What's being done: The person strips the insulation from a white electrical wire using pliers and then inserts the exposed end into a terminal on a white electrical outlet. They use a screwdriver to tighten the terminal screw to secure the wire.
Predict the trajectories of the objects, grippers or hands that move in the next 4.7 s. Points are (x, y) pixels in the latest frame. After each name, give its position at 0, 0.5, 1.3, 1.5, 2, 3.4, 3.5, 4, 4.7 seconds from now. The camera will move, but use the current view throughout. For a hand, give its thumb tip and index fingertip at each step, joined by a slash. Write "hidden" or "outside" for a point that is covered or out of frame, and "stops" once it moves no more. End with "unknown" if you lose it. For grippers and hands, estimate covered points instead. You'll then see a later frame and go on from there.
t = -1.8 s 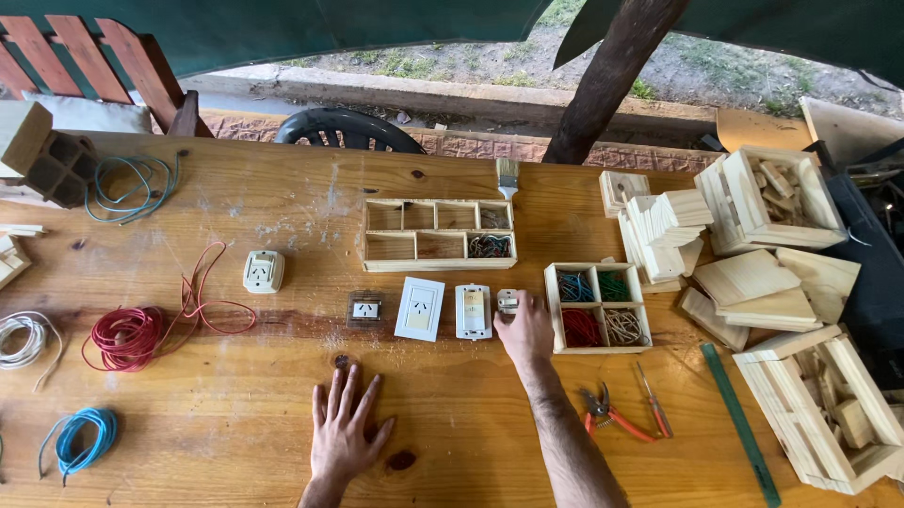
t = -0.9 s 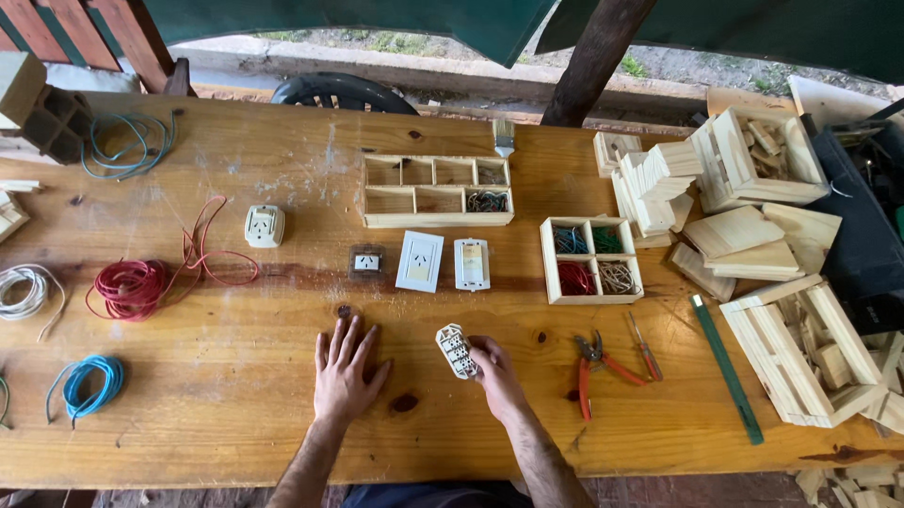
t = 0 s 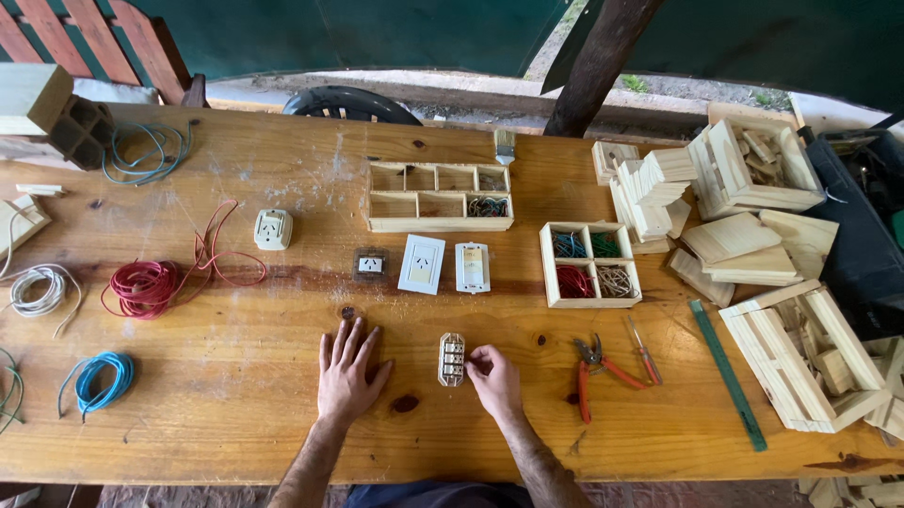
long white wire: (64, 271) (64, 271) (64, 271) (64, 271) (64, 271) (64, 271) (64, 271) (29, 247) outside
left hand: (391, 364)/(378, 327) (391, 361)/(378, 326) (452, 381)/(445, 334) (450, 379)/(443, 333) (398, 373)/(389, 346) (152, 397)/(151, 396) (143, 397)/(142, 396) (119, 384)/(117, 383) (104, 373)/(103, 373)
right hand: (465, 367)/(469, 358) (464, 364)/(466, 359) (460, 371)/(460, 356) (458, 375)/(459, 357) (434, 370)/(431, 355) (145, 300)/(142, 285) (131, 293)/(121, 271) (133, 277)/(117, 248) (115, 247)/(108, 245)

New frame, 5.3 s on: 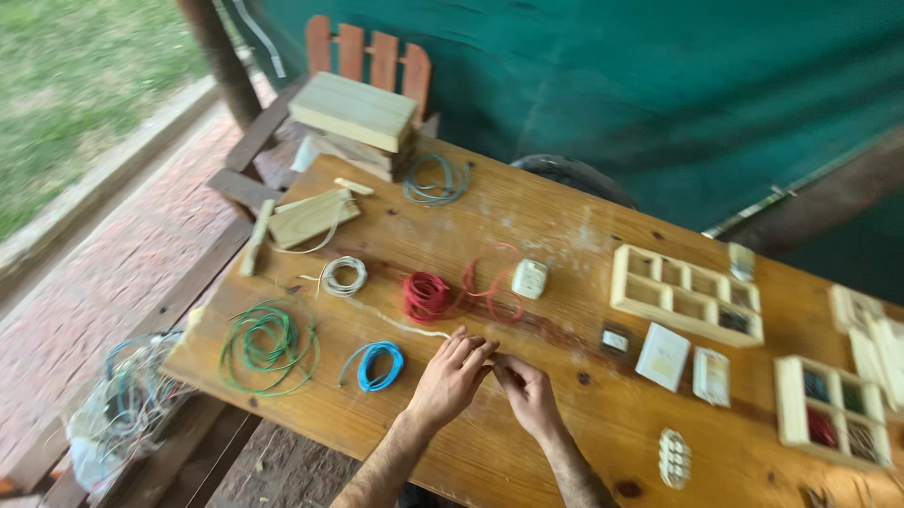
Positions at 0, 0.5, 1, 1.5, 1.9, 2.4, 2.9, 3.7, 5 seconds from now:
white triple outlet module: (674, 459) (674, 459) (631, 447) (604, 447) stops
long white wire: (374, 313) (494, 376) (496, 385) (499, 381) (513, 362) (510, 362) (501, 360) (497, 361) (492, 362)
left hand: (489, 364)/(492, 339) (598, 435)/(591, 433) (618, 453)/(614, 451) (603, 438)/(614, 435) (622, 453)/(621, 451) (618, 451)/(616, 451) (608, 448)/(609, 445) (599, 438)/(599, 435) (588, 425)/(587, 423)
right hand: (495, 366)/(485, 353) (639, 447)/(638, 444) (660, 453)/(671, 447) (639, 475)/(647, 439) (630, 470)/(654, 435) (652, 467)/(652, 465) (651, 461)/(649, 457) stops

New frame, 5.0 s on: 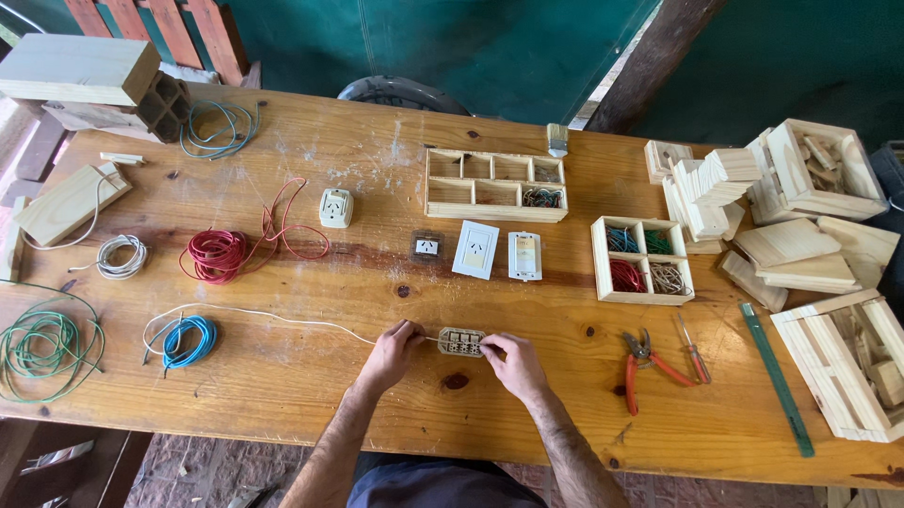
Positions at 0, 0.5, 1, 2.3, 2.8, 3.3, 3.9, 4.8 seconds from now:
long white wire: (273, 316) (274, 315) (274, 314) (281, 315) (273, 314) (261, 312) (246, 308) (246, 308)
orange-handled pliers: (641, 358) (641, 358) (641, 358) (641, 362) (571, 344) (426, 332) (406, 327) (405, 331)
left hand: (424, 336)/(424, 334) (421, 334)/(421, 332) (417, 329)/(417, 326) (421, 325)/(423, 323) (412, 321)/(412, 324) stops
right hand: (481, 348)/(477, 344) (483, 350)/(479, 345) (481, 350)/(478, 346) (622, 381)/(663, 355) (564, 370)/(583, 341) (440, 354)/(448, 342) (425, 349)/(436, 339) (420, 353)/(432, 340)

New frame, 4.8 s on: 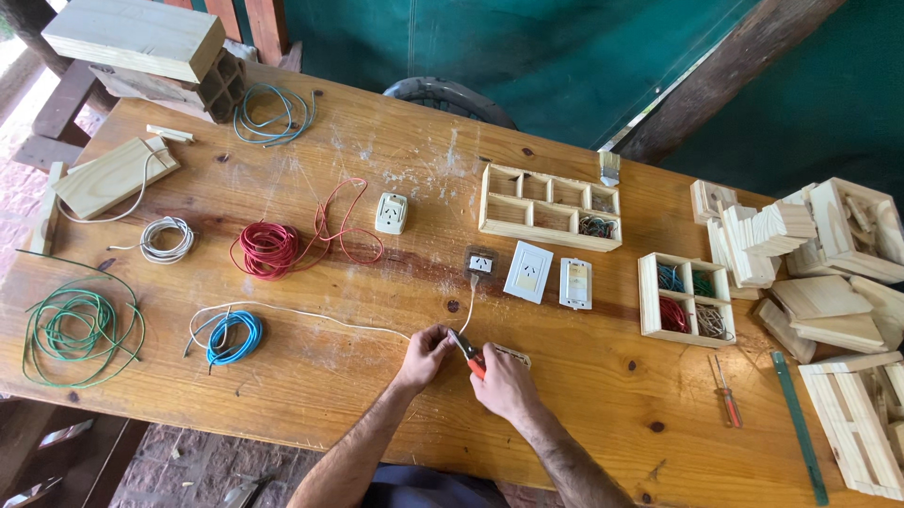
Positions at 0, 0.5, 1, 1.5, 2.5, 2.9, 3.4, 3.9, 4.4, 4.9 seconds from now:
white triple outlet module: (510, 360) (510, 360) (510, 360) (510, 360) (513, 363) (512, 364) (511, 364) (514, 365) (516, 363) (526, 369)
long white wire: (299, 312) (269, 286) stops
short white wire piece: hidden (474, 289) (474, 289) (449, 289) (502, 363) (505, 367) (515, 374) (518, 369) (522, 368) (511, 332)
orange-handled pliers: (472, 357) (533, 353) (557, 373) (582, 377) (553, 377) (560, 376) (572, 380) (577, 377) (579, 374) (583, 363)
left hand: (461, 334)/(460, 339) (442, 321)/(444, 323) (448, 290)/(456, 275) (455, 314)/(462, 310) (507, 362)/(497, 363) (493, 364)/(489, 361) (491, 365)/(490, 359) (495, 366)/(492, 360) (497, 364)/(493, 357) (515, 331)/(514, 324)
right hand: (471, 375)/(481, 361) (527, 366)/(531, 365) (538, 378)/(552, 378) (560, 383)/(573, 378) (516, 378)/(521, 372) (527, 375)/(533, 369) (543, 379)/(548, 374) (549, 377)/(554, 371) (551, 377)/(555, 371) (534, 359)/(543, 354)

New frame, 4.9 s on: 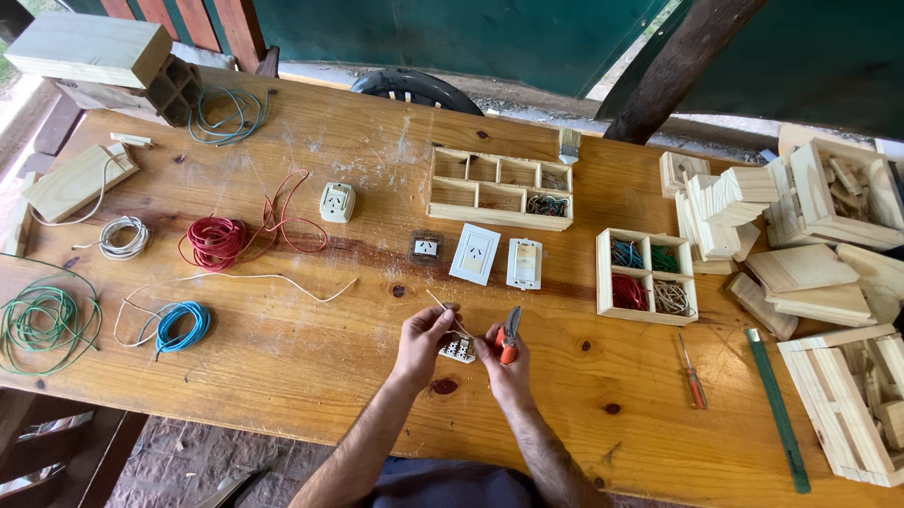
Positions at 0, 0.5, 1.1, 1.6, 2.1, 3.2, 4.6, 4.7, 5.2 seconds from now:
short white wire piece: (451, 313) (452, 305) (457, 312) (457, 317) (457, 314) (461, 317) (468, 317) (468, 313) (471, 322)
orange-handled pliers: (508, 339) (492, 336) (487, 341) (487, 343) (485, 344) (489, 343) (491, 341) (490, 339) (494, 351)
left hand: (450, 311)/(452, 304) (447, 311)/(463, 312) (456, 314)/(465, 322) (456, 320)/(462, 321) (460, 318)/(460, 312) (465, 318)/(467, 325) (471, 322)/(470, 316) (466, 318)/(468, 315) (474, 329)/(476, 337)
right hand: (474, 339)/(485, 335) (476, 345)/(487, 351) (475, 348)/(481, 353) (475, 351)/(483, 355) (475, 354)/(480, 354) (482, 351)/(488, 344) stops

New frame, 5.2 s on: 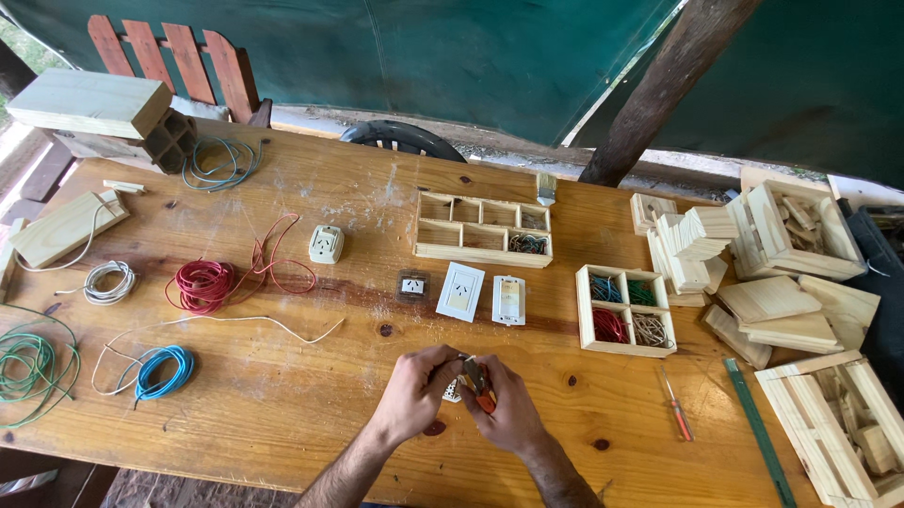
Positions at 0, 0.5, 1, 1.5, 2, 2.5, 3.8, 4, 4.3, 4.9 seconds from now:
orange-handled pliers: (480, 387) (481, 387) (556, 357) (494, 386) (484, 392) stops
left hand: (460, 365)/(462, 373) (461, 369)/(465, 378) (445, 370)/(460, 353) (451, 363)/(455, 371) (458, 367)/(458, 379) (452, 369)/(455, 379) (461, 363)/(464, 363) (463, 365)/(461, 381) (463, 368)/(460, 372) (457, 366)/(461, 360)
right hand: (458, 389)/(472, 377) (460, 388)/(469, 380) (529, 377)/(532, 367) (477, 403)/(482, 393) (479, 404)/(472, 388) (474, 403)/(474, 394) (480, 397)/(478, 377) (479, 400)/(478, 379) (473, 396)/(476, 382) (478, 393)/(482, 373)

